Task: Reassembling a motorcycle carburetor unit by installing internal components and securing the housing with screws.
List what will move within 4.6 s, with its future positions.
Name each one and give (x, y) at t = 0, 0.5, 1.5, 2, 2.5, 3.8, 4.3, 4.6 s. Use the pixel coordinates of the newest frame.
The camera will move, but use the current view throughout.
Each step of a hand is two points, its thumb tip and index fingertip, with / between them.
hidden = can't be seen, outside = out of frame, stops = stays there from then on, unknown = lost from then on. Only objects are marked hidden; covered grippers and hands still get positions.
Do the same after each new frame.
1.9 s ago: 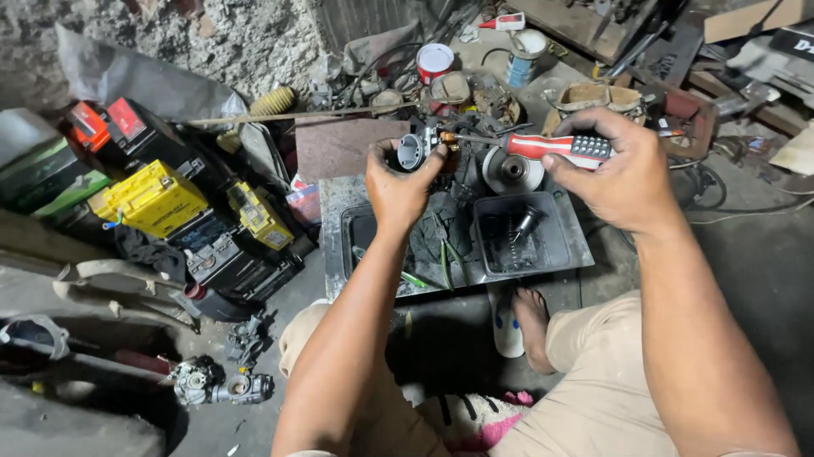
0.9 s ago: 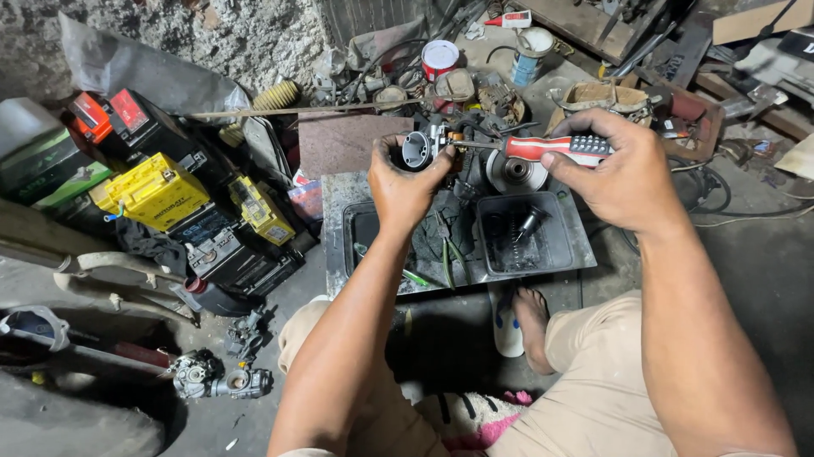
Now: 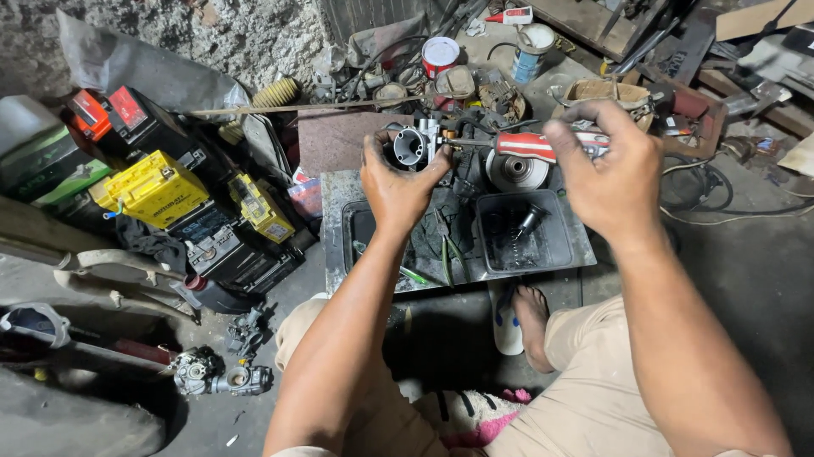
silver carburetor body: (416, 145) (406, 139) (396, 139) (399, 141) (395, 140) (389, 136) stops
screwdriver with stars-and-stripes handle: (527, 146) (523, 135) (511, 142) (511, 139) (505, 142) (503, 140) stops
left hand: (445, 153)/(366, 137) (426, 150)/(379, 144) (425, 149)/(372, 137) (423, 154)/(371, 144) (421, 148)/(369, 141) (414, 148)/(363, 136) (412, 145)/(362, 135) (418, 140)/(364, 130)
right hand: (553, 127)/(565, 115) (556, 135)/(574, 100) (542, 128)/(553, 108) (535, 145)/(548, 114) (554, 123)/(541, 123) (543, 134)/(540, 117) (571, 115)/(540, 127) (583, 116)/(530, 136)

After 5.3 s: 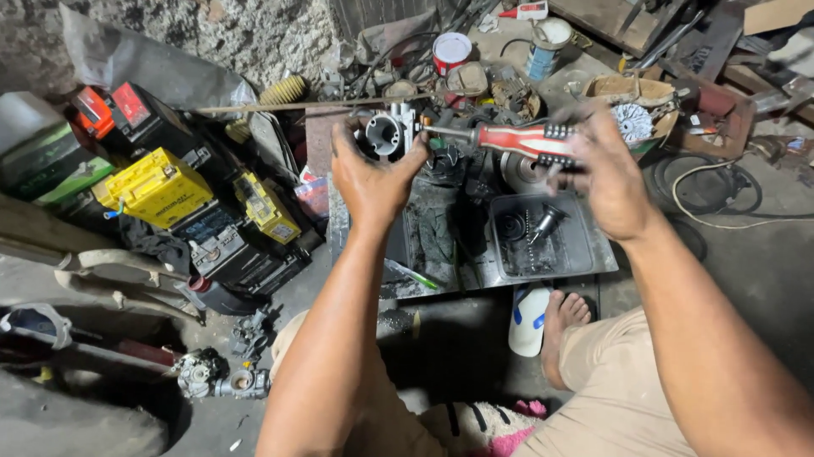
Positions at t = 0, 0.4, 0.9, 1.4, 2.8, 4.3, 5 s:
silver carburetor body: (390, 133) (393, 135) (401, 143) (396, 130) (406, 137) (434, 159) (424, 139)
screwdriver with stars-and-stripes handle: (511, 140) (510, 142) (523, 147) (526, 130) (424, 240) stops
left hand: (415, 144)/(361, 134) (424, 142)/(367, 132) (431, 151)/(377, 134) (379, 114)/(367, 134) (374, 112)/(390, 124) (422, 138)/(403, 150) (392, 137)/(386, 151)
right hand: (568, 137)/(552, 122) (552, 140)/(550, 132) (563, 133)/(556, 138) (538, 150)/(536, 161) (449, 208)/(459, 213) (448, 139)/(449, 131) (413, 194)/(436, 99)

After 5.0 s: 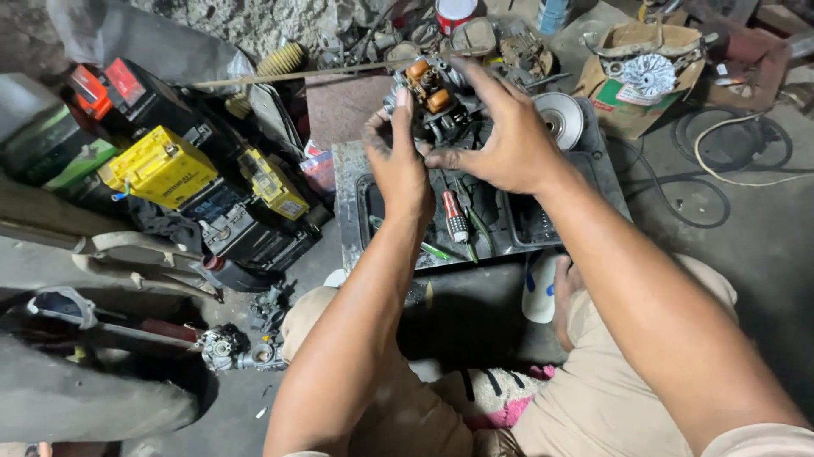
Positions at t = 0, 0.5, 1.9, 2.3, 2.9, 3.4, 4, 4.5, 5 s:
silver carburetor body: (435, 102) (453, 95) (389, 107) (389, 109) (397, 107) (403, 100) (396, 95) (386, 100) (387, 96)
green-handled pliers: (469, 211) (469, 211) (474, 205) (482, 175) (504, 95) (482, 110) (467, 113) (461, 126) (469, 116)
left hand: (401, 102)/(395, 117) (406, 91)/(420, 106) (363, 87)/(373, 88) (352, 85)/(342, 125) (377, 93)/(374, 109) (399, 89)/(390, 94) (392, 98)/(382, 99) (385, 94)/(378, 99) (376, 90)/(372, 98)
right hand: (426, 162)/(448, 56) (475, 140)/(481, 37) (486, 236)/(484, 234) (481, 192)/(498, 175) (527, 120)/(524, 98) (512, 130)/(504, 98) (477, 143)/(490, 123) (463, 151)/(474, 130) (480, 139)/(487, 113)

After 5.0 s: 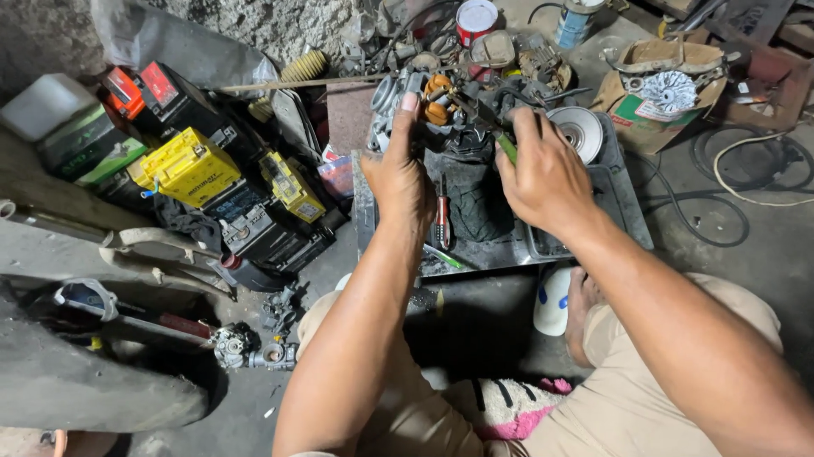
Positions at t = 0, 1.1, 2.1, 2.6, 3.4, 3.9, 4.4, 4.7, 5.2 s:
silver carburetor body: (415, 107) (390, 108) (385, 109) (404, 110) (491, 139) (488, 138) (494, 114) (489, 115) (499, 120)
green-handled pliers: (495, 129) (472, 136) (482, 212) (493, 228) stops
left hand: (405, 101)/(399, 108) (401, 98)/(353, 93) (378, 91)/(357, 99) (415, 107)/(363, 82) (492, 184)/(491, 106) (508, 185)/(467, 104) (440, 124)/(465, 98) (464, 105)/(485, 97) (472, 107)/(493, 99)
right hand: (501, 151)/(509, 126) (480, 167)/(488, 156) (492, 236)/(492, 235) (499, 186)/(496, 178) (494, 184)/(503, 86) (483, 197)/(511, 100) (483, 156)/(528, 81) (535, 138)/(539, 78) (569, 225)/(566, 217)

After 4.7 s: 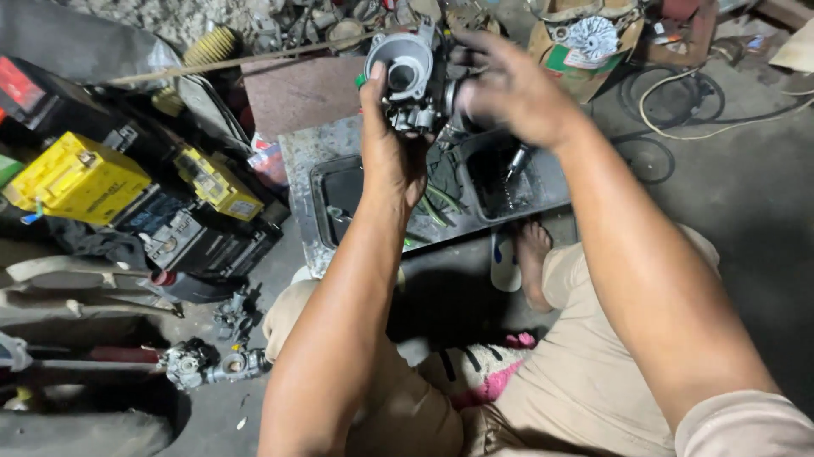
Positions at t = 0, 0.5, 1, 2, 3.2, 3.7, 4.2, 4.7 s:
silver carburetor body: (410, 79) (420, 83) (424, 87) (416, 98) (452, 117) (441, 101) (445, 88) (436, 96)
throttle slide with black rubber diaphragm: (519, 159) (519, 159) (519, 159) (516, 160) (466, 76) (441, 90) hidden hidden
long metal coil spring: (506, 188) (511, 175) (546, 74) hidden (512, 59) (499, 50) (535, 37) (541, 30)
left hand: (378, 71)/(403, 59) (387, 71)/(412, 60) (386, 71)/(408, 60) (381, 81)/(407, 70) (421, 76)/(447, 82) (387, 86)/(412, 93) (432, 120)/(402, 78) (448, 108)/(407, 93)
right hand: (462, 99)/(458, 32) (514, 185)/(511, 177) (541, 101)/(544, 67) (514, 157)/(525, 147) (470, 111)/(476, 83) (466, 78)/(484, 36) (488, 54)/(490, 35) (474, 64)/(486, 49)

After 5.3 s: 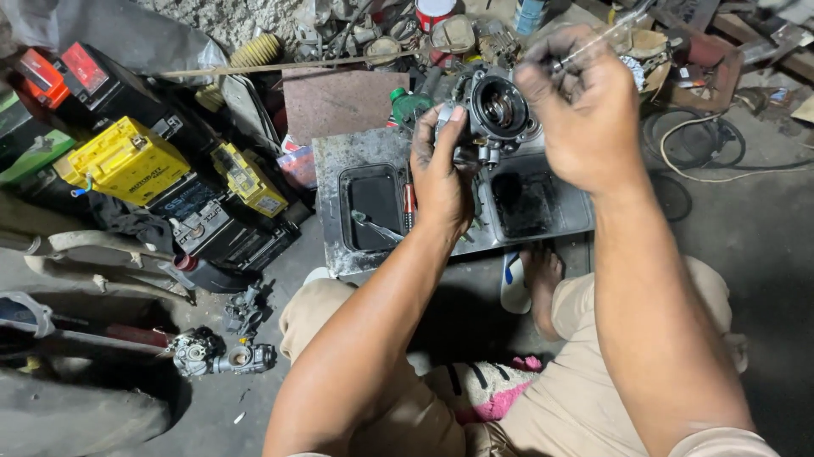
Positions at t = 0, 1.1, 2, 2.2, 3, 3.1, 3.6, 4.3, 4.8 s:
silver carburetor body: (488, 114) (481, 123) (468, 125) (460, 122) (458, 123) (457, 122) (448, 116) (464, 123) (468, 120)
throttle slide with black rubber diaphragm: (500, 105) (492, 112) (469, 116) (461, 112) (459, 110) (459, 110) (449, 103) (467, 108) (474, 107)
long metal coil spring: (600, 41) (517, 102) (485, 101) (479, 102) (478, 93) (479, 88) (471, 81) (496, 84) (503, 86)
round black carburetor cap: (507, 189) (507, 189) (507, 189) (507, 189) (525, 175) (531, 172) (555, 94) (503, 13) (501, 37)
left hand: (460, 113)/(448, 109) (449, 113)/(452, 112) (441, 100)/(454, 90) (417, 96)/(454, 88) (398, 102)/(449, 103) (397, 103)/(451, 108) (388, 102)/(435, 119) (408, 110)/(430, 118) (417, 109)/(436, 123)
right hand: (516, 68)/(530, 59) (468, 119)/(487, 73) (596, 52)/(576, 33) (529, 162)/(546, 169) (521, 176)/(529, 182) (528, 166)/(528, 170) (603, 47)/(565, 64) outside/(526, 17) (530, 22)/(514, 24)

